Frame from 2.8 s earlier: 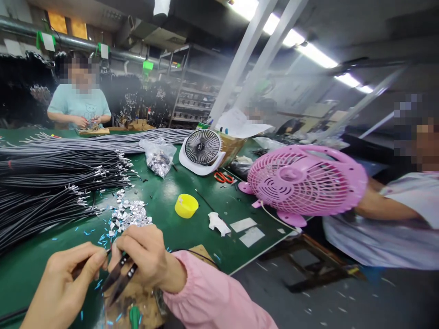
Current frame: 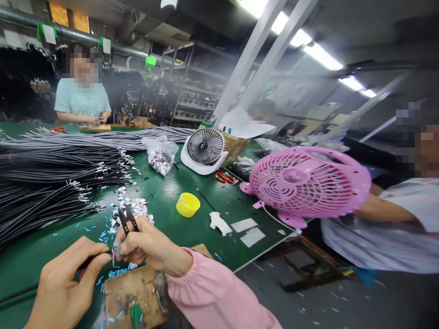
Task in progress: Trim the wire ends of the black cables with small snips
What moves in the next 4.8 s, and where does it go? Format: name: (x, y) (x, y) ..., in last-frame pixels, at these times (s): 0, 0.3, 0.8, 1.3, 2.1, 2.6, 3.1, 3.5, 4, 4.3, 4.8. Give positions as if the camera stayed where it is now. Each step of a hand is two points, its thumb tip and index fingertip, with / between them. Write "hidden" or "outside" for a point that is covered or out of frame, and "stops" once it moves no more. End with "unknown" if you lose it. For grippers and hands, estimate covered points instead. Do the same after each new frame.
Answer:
small black snips: (128, 222) (133, 225) (139, 229) (149, 201) (113, 201) (121, 215) (122, 222) (126, 214) (121, 238) (117, 228) (119, 233)
black cable: (29, 290) (25, 299) (24, 303) outside stops
black cable: hidden hidden hidden (49, 227) outside (54, 245) outside outside outside outside outside
left hand: (107, 250)/(110, 260) (105, 248)/(107, 266) (106, 244)/(106, 257) (52, 230)/(55, 227) (20, 220)/(23, 217) (79, 224)/(93, 206) (89, 232)/(97, 231) (93, 236)/(96, 258) (87, 231)/(91, 239) (83, 230)/(85, 238) (83, 230)/(86, 241)
right hand: (111, 243)/(116, 252) (105, 245)/(109, 244) (110, 241)/(105, 233) (129, 197)/(119, 211) (89, 199)/(97, 219) (98, 215)/(104, 224) (91, 223)/(102, 230) (89, 220)/(100, 232) (97, 232)/(88, 224) (95, 227)/(90, 224) (94, 227)/(94, 248)

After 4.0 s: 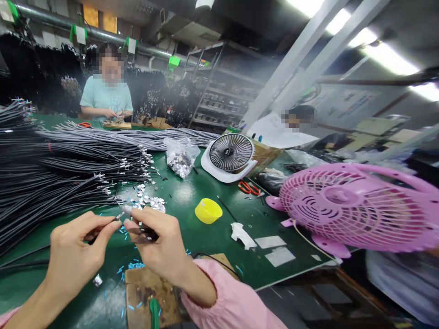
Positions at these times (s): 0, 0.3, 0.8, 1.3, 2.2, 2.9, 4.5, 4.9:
small black snips: (146, 231) (142, 221) (145, 227) (154, 237) (141, 220) (123, 247) (145, 225) (140, 234)
black cable: (38, 263) (28, 266) (28, 269) (4, 292) (25, 285) (54, 245) (38, 244) (39, 243)
left hand: (116, 219)/(118, 228) (113, 218)/(114, 226) (114, 218)/(115, 229) (122, 234)/(93, 267) (126, 220)/(114, 233) (119, 216)/(120, 227) (110, 230)/(113, 235) (108, 232)/(111, 235)
right hand: (124, 222)/(116, 213) (122, 218)/(116, 213) (122, 217)/(120, 236) (124, 227)/(117, 235) (126, 219)/(120, 221) (128, 223)/(124, 238) (128, 227)/(132, 237) (126, 232)/(126, 240)

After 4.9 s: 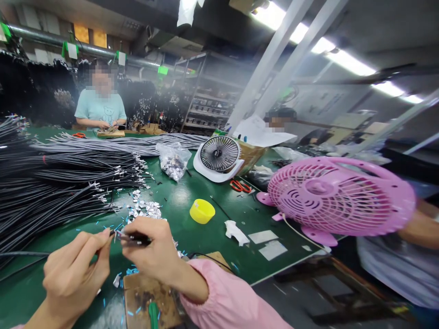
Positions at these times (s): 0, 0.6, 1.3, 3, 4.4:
small black snips: (136, 239) (136, 236) (147, 237) (140, 235) (123, 255)
black cable: (38, 254) (42, 260) (39, 251) (33, 252) (33, 289)
left hand: (106, 239)/(108, 242) (103, 239)/(117, 241) (109, 235)/(113, 238) unknown
right hand: (122, 237)/(123, 245) (125, 230)/(125, 243) (127, 228)/(117, 231) (113, 234)/(108, 253) (121, 233)/(124, 251)

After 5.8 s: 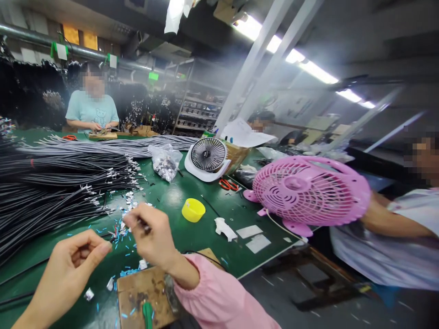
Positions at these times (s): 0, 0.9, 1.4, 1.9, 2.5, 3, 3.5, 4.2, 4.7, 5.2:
small black snips: (143, 224) (122, 245) (125, 237) (134, 236) (139, 237) (136, 230) (128, 253) (123, 246) (131, 234) (131, 238)
black cable: (24, 296) (28, 291) (32, 293) (30, 295) (29, 285) (31, 277) (30, 290) (29, 267) (69, 257) (70, 258)
left hand: (110, 240)/(101, 260) (119, 243)/(112, 251) (117, 238)/(113, 253) (112, 240)/(105, 253) (115, 239)/(106, 251) (113, 244)/(107, 256) (114, 242)/(106, 257) (112, 243)/(108, 263) (95, 242)/(95, 251) unknown
right hand: (129, 215)/(130, 229) (118, 238)/(114, 236) (114, 240)/(117, 239) (113, 235)/(114, 240) (118, 233)/(128, 251) (118, 237)/(130, 246) (115, 257)/(120, 259) (115, 245)/(113, 255) (114, 235)/(107, 226) (106, 243)/(110, 259)

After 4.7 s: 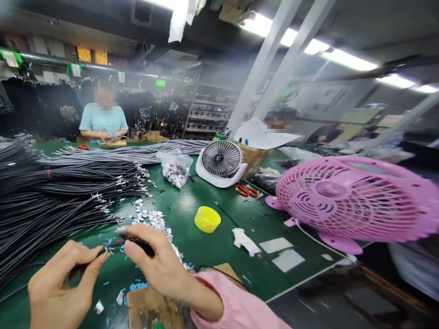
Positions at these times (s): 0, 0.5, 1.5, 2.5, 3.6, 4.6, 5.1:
small black snips: (140, 244) (140, 249) (143, 248) (136, 253) (168, 216) (144, 250) (143, 240)
black cable: (79, 266) (80, 267) (83, 268) (36, 282) (39, 289) (41, 289) (43, 296)
right hand: (122, 245)/(116, 235) (114, 253)/(119, 270) (119, 250)/(121, 267) (116, 256)/(129, 265) (141, 223)/(150, 241) (127, 251)/(123, 253) (123, 256)/(137, 266)

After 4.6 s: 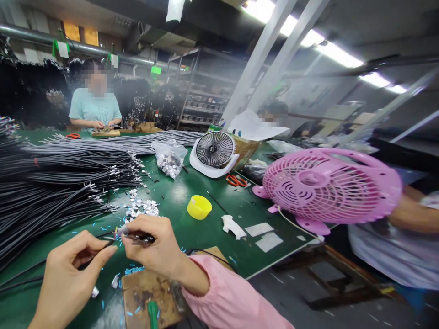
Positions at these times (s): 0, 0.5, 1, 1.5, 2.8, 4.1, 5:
small black snips: (139, 238) (137, 229) (140, 239) (141, 239) (142, 228) (136, 243) (154, 219)
black cable: (32, 281) (33, 288) (31, 288) (30, 285) (30, 278) (32, 289) (90, 254)
left hand: (119, 245)/(110, 260) (113, 244)/(111, 258) (114, 247)/(112, 254) (116, 245)/(112, 254) (115, 246)/(110, 254) (123, 242)/(110, 247) (100, 221)/(98, 234)
right hand: (122, 239)/(118, 242) (117, 244)/(132, 253) (122, 242)/(125, 248) (123, 242)/(128, 250) (121, 243)/(135, 248) (121, 237)/(108, 221) (134, 216)/(120, 210)

